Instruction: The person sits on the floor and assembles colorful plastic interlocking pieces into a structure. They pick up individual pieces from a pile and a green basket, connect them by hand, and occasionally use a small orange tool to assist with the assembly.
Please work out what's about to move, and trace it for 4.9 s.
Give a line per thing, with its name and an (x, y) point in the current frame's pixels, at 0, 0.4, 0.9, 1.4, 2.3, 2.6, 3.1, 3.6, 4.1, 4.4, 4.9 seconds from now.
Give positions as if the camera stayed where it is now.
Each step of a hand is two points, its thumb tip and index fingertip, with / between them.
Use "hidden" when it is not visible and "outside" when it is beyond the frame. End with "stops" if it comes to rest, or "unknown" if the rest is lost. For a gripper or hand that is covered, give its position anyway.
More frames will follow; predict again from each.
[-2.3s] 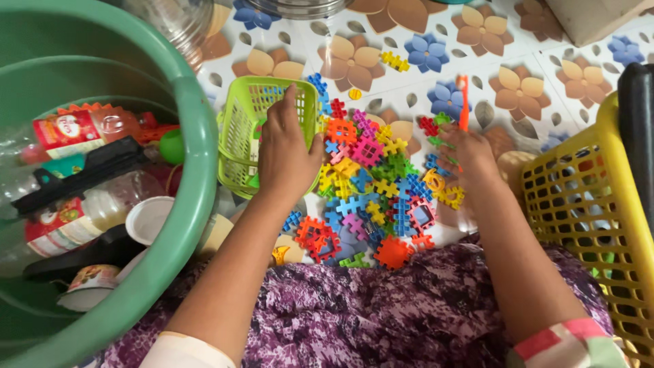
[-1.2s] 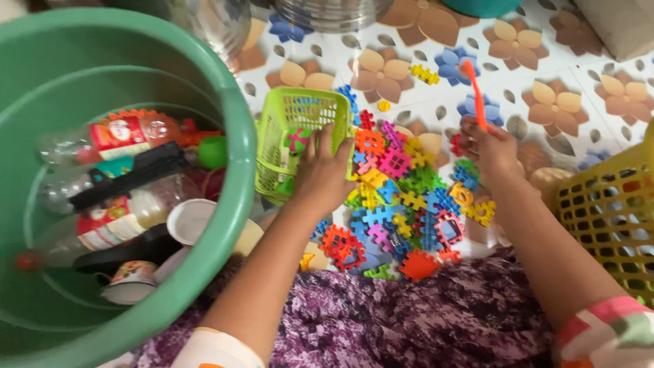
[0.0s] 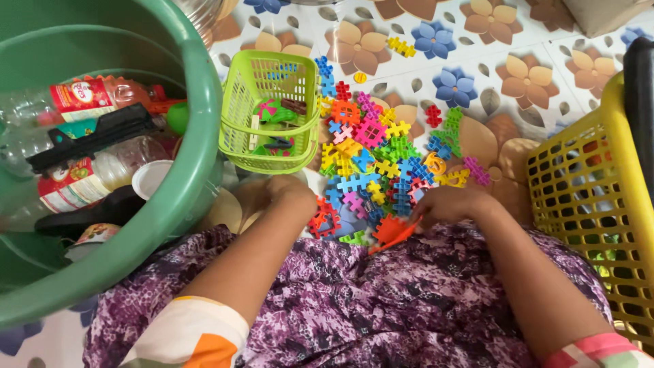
orange toothbrush: (396, 238) (378, 176) (404, 160) (402, 193) (422, 125) (417, 125) (409, 126) (389, 126) (392, 139) (388, 140) (389, 150)
small white toy piece: hidden hidden hidden hidden hidden (406, 148) (396, 147) (365, 140) (293, 112) stops
orange square interlocking piece: (390, 230) (383, 196) (384, 198) (385, 204) (378, 212) stops
red interlocking cube: (324, 218) (322, 212) (352, 214) (327, 215) stops
left hand: (298, 209)/(297, 197) (302, 210)/(297, 187) (344, 186)/(346, 179) (371, 190)/(378, 168) (365, 171)/(361, 168) (356, 176)/(361, 160) (362, 158)/(362, 153) (350, 118)/(362, 128) (303, 106)/(288, 81) (322, 176)/(325, 170) (262, 222)/(255, 208)
right hand: (421, 228)/(414, 222) (406, 180)/(402, 180) (416, 186)/(418, 184) (407, 216)/(419, 209) (411, 149)/(432, 141) (407, 151)/(427, 143) (402, 149)/(416, 143) (396, 147)/(390, 151) (396, 152)/(393, 156) (393, 157)/(395, 157) (394, 163)/(397, 163)

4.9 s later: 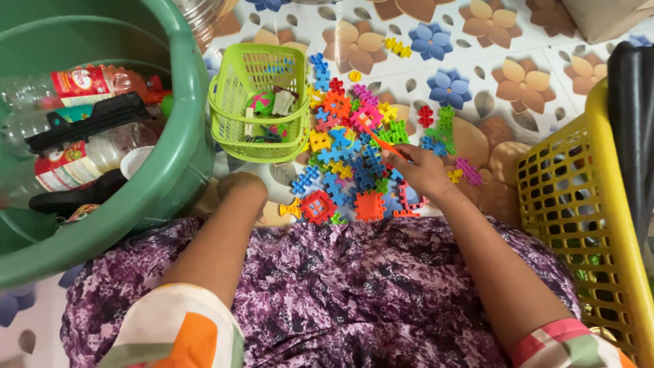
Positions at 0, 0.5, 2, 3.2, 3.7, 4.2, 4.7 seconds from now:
orange toothbrush: (382, 143) (363, 209) (344, 147) (347, 145) (341, 149) (333, 154) (345, 142)
small amber plastic toy piece: (290, 210) hidden (311, 125) (303, 124) (314, 128) (306, 127) (319, 141)
red interlocking cube: (318, 206) (324, 198) (329, 177) stops
left hand: (255, 209)/(249, 195) (294, 198)/(293, 191) (306, 104)/(319, 116) (295, 96)/(321, 102) (297, 100)/(319, 118) (285, 93)/(318, 121) (309, 107)/(330, 128)
right hand: (386, 156)/(390, 157) (379, 207)/(373, 202) (369, 167)/(363, 151) (373, 166)/(365, 150) (366, 166)/(359, 151) (361, 170)/(355, 155) (369, 165)/(364, 150)

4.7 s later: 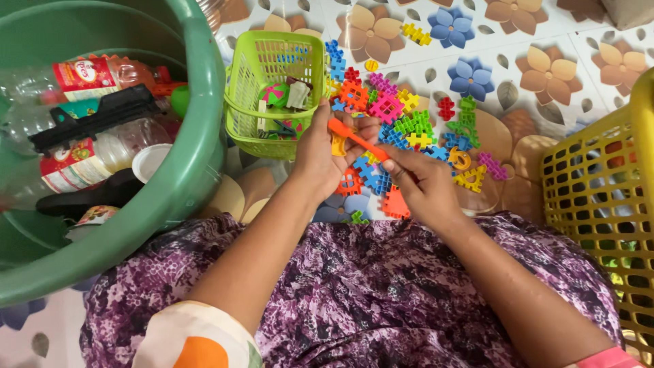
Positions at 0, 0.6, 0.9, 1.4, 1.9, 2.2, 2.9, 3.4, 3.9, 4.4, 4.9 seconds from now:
orange toothbrush: (360, 141) (362, 141) (360, 155) (364, 131) (374, 120) (397, 106) (407, 119) (403, 132) (402, 133) (420, 104) (404, 103)
small amber plastic toy piece: (338, 143) (337, 146) (335, 134) (339, 137) (317, 130) (304, 126) stops
blue interlocking piece: hidden hidden hidden hidden hidden hidden hidden hidden hidden (373, 135) (355, 103)
left hand: (321, 104)/(344, 126) (320, 107)/(348, 124) (316, 106)/(351, 117) (321, 107)/(356, 115) (309, 68)/(279, 38) (284, 128)/(273, 105) (350, 125)/(355, 111) (347, 167)/(351, 156) (345, 167)/(360, 145) (385, 152)/(372, 144) (346, 98)/(358, 74)
right hand: (386, 165)/(380, 149) (390, 166)/(386, 151) (387, 172)/(381, 156) (394, 154)/(390, 135) (397, 151)/(393, 133) (414, 135)/(411, 126) (420, 146)/(422, 130) (414, 156)/(417, 135) (414, 158)/(417, 136) (429, 132)/(428, 121) (421, 133)/(401, 139)

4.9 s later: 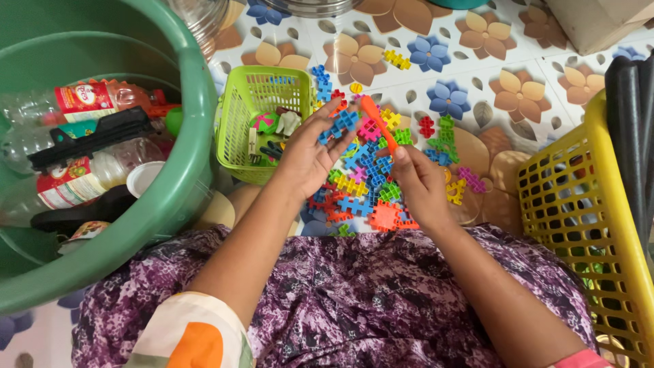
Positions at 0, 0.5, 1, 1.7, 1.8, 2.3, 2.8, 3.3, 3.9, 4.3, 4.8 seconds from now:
orange toothbrush: (381, 126) (331, 166) (340, 157) (340, 168) (348, 158) (341, 160) (393, 136) (377, 154) (368, 157) (374, 143) (377, 134)
blue interlocking piece: (339, 126) (329, 135) (328, 137) (328, 139) (331, 138) (328, 136) (304, 133) (279, 130) stops
yellow interlocking piece: hidden hidden hidden hidden hidden hidden (354, 185) (355, 186) (350, 161) (351, 123) (358, 126)
left hand: (328, 122)/(339, 101) (293, 99)/(336, 96) (279, 101)/(329, 97) (275, 104)/(325, 103) (279, 102)/(327, 101) (277, 103)/(322, 106) (288, 100)/(290, 91) (334, 195)/(339, 186) (353, 172)/(344, 156) (354, 143)/(346, 125) (369, 149)/(354, 133)
right hand: (398, 152)/(381, 159) (360, 183)/(358, 190) (368, 175)/(366, 181) (365, 185)/(370, 190) (376, 173)/(378, 178) (367, 177)/(373, 183) (409, 154)/(410, 170) (393, 171)/(398, 167) (385, 173)/(387, 171) (399, 161)/(388, 165) (394, 160)/(385, 162)

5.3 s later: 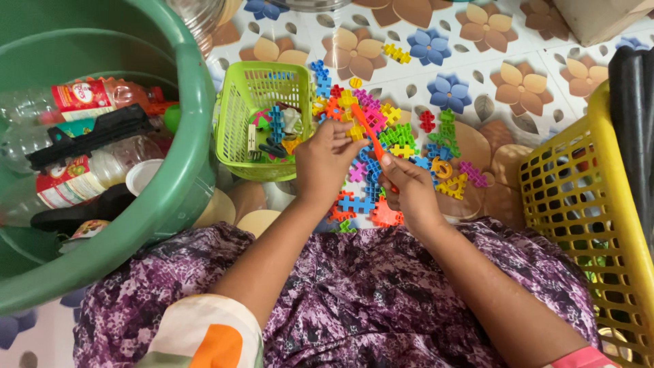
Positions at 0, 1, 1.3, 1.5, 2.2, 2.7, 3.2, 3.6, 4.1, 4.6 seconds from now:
orange toothbrush: (369, 132) (371, 126) (356, 139) (353, 141) (360, 142) (364, 142) (348, 146) (344, 167) (354, 149) (355, 147)
yellow interlocking piece: (352, 116) (354, 116) (347, 136) (343, 132) (345, 141) (350, 144) (331, 136) (289, 104) (337, 135) (346, 150)
left hand: (365, 142)/(348, 129) (374, 139)/(335, 106) (326, 104)/(347, 114) (318, 98)/(354, 106) (335, 105)/(371, 115) (341, 107)/(369, 114) (312, 103)/(335, 121) (267, 76)/(290, 91) (326, 105)/(348, 123) (330, 121)/(354, 120)
right hand: (387, 159)/(375, 167) (391, 156)/(383, 173) (380, 166)/(374, 184) (377, 166)/(367, 180) (383, 171)/(374, 163) (385, 171)/(379, 159) (371, 173)/(370, 164) (369, 188)/(368, 180) (377, 175)/(375, 164) (376, 173)/(370, 165)

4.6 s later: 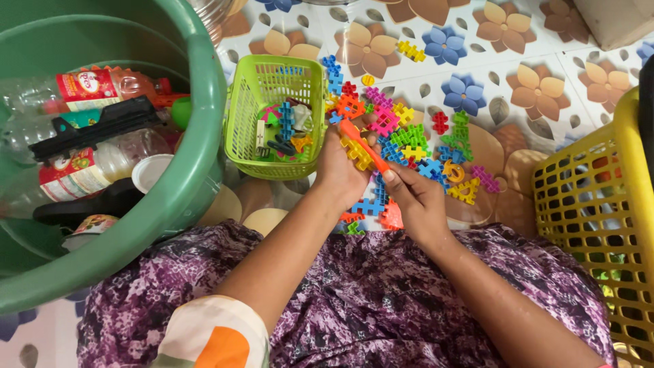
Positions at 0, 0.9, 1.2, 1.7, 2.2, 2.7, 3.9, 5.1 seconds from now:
yellow interlocking piece: (357, 150) (356, 143) (355, 142) (354, 143) (347, 138) (309, 107) (282, 103) (324, 126)
left hand: (341, 120)/(366, 119) (341, 118)/(370, 117) (339, 117)/(370, 113) (338, 114)/(368, 112) (334, 111)/(358, 116) (288, 86)/(313, 90) (259, 80)/(280, 82) (307, 101)/(332, 108)

